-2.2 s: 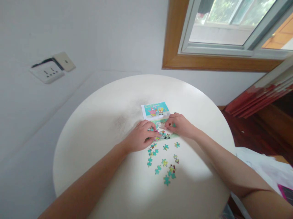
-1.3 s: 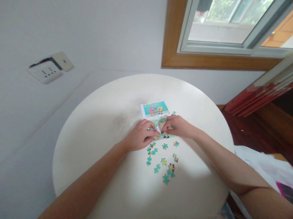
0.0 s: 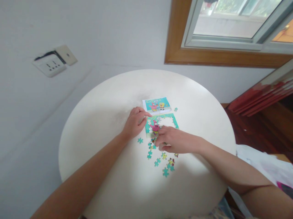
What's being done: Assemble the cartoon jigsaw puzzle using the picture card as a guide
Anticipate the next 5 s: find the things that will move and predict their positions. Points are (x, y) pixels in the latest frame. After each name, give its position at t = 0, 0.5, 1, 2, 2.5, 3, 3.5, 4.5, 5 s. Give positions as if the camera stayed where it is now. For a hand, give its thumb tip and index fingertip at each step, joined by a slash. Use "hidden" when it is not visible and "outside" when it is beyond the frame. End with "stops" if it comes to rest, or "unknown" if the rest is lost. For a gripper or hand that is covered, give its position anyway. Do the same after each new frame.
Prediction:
teal jigsaw piece: (176, 109) (176, 109) (176, 109) (176, 109) (177, 109) (163, 116) (161, 121) (162, 119) (163, 116)
left hand: (145, 118)/(150, 117) (145, 118)/(151, 117) (145, 118)/(151, 117) (146, 118)/(151, 118) (145, 118)/(151, 118) (149, 123)/(157, 120) (150, 124)/(157, 123) stops
right hand: (162, 149)/(160, 150) (158, 142)/(154, 141) (159, 141)/(155, 142) (177, 111)/(176, 109) (176, 111)/(178, 109) (165, 119)/(164, 118) (160, 124)/(160, 121) (164, 123)/(163, 122) (167, 117)/(165, 119)

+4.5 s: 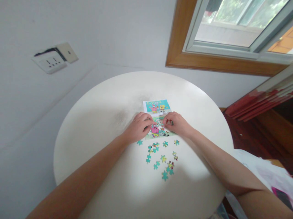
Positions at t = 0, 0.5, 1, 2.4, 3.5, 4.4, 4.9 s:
right hand: (164, 125)/(163, 125) (167, 120)/(166, 122) (165, 121)/(164, 122) (167, 122)/(162, 121) (164, 123)/(162, 119) stops

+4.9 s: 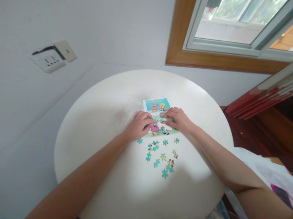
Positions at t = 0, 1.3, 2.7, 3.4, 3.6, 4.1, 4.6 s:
yellow and teal jigsaw piece: (163, 157) (163, 157) (163, 157) (163, 157) (163, 157) (162, 158) (162, 124)
right hand: (164, 122)/(163, 118) (166, 121)/(162, 120) (169, 143)/(167, 144) (168, 156)/(165, 158) (167, 156)/(168, 158) (163, 158)/(162, 160) (163, 127)/(160, 126)

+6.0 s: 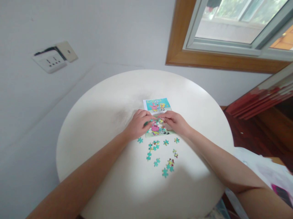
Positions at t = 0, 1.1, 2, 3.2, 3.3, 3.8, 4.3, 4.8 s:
yellow and teal jigsaw piece: (161, 121) (162, 120) (162, 122) (160, 125) (160, 125) (162, 122) (166, 117) (177, 109)
left hand: (153, 123)/(157, 120) (155, 124)/(158, 123) (157, 131)/(156, 124) (157, 131)/(156, 123) (157, 131)/(156, 123) (149, 120)/(153, 119) (140, 114)/(145, 111) (139, 127)/(140, 129)
right hand: (163, 119)/(156, 119) (162, 118)/(164, 121) (162, 121)/(164, 122) (159, 124)/(161, 123) (159, 124)/(160, 123) (161, 120)/(163, 121) (167, 114)/(167, 117) (179, 107)/(179, 110)

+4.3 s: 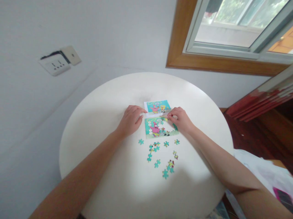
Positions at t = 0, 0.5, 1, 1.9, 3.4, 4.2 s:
yellow and teal jigsaw piece: (166, 119) (177, 111) stops
left hand: (141, 116)/(146, 113) (140, 128)/(141, 130) (146, 150)/(146, 144) (145, 143)/(148, 142) (145, 143)/(148, 142) (146, 148)/(146, 148)
right hand: (167, 116)/(168, 118) (179, 109)/(179, 112) (179, 110)/(178, 110) (169, 141)/(165, 142) (152, 151)/(152, 146) (152, 150)/(151, 146)

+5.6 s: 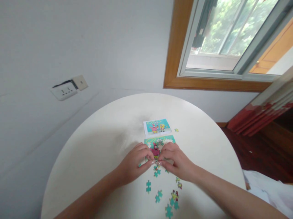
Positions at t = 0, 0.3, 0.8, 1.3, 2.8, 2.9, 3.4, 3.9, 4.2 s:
pink patterned jigsaw piece: (156, 161) (167, 148) (169, 149) (167, 149) (166, 151) (167, 150) (172, 143) (171, 145) (169, 149)
left hand: (153, 160)/(152, 163) (153, 155)/(158, 151) (159, 164)/(166, 157) stops
right hand: (159, 163)/(159, 164) (166, 146)/(166, 150) (170, 146)/(171, 148) (169, 148)/(169, 148) (168, 152)/(170, 152) (169, 149)/(170, 152) (171, 142)/(171, 145) (171, 144)/(170, 147) (171, 149)/(169, 150)

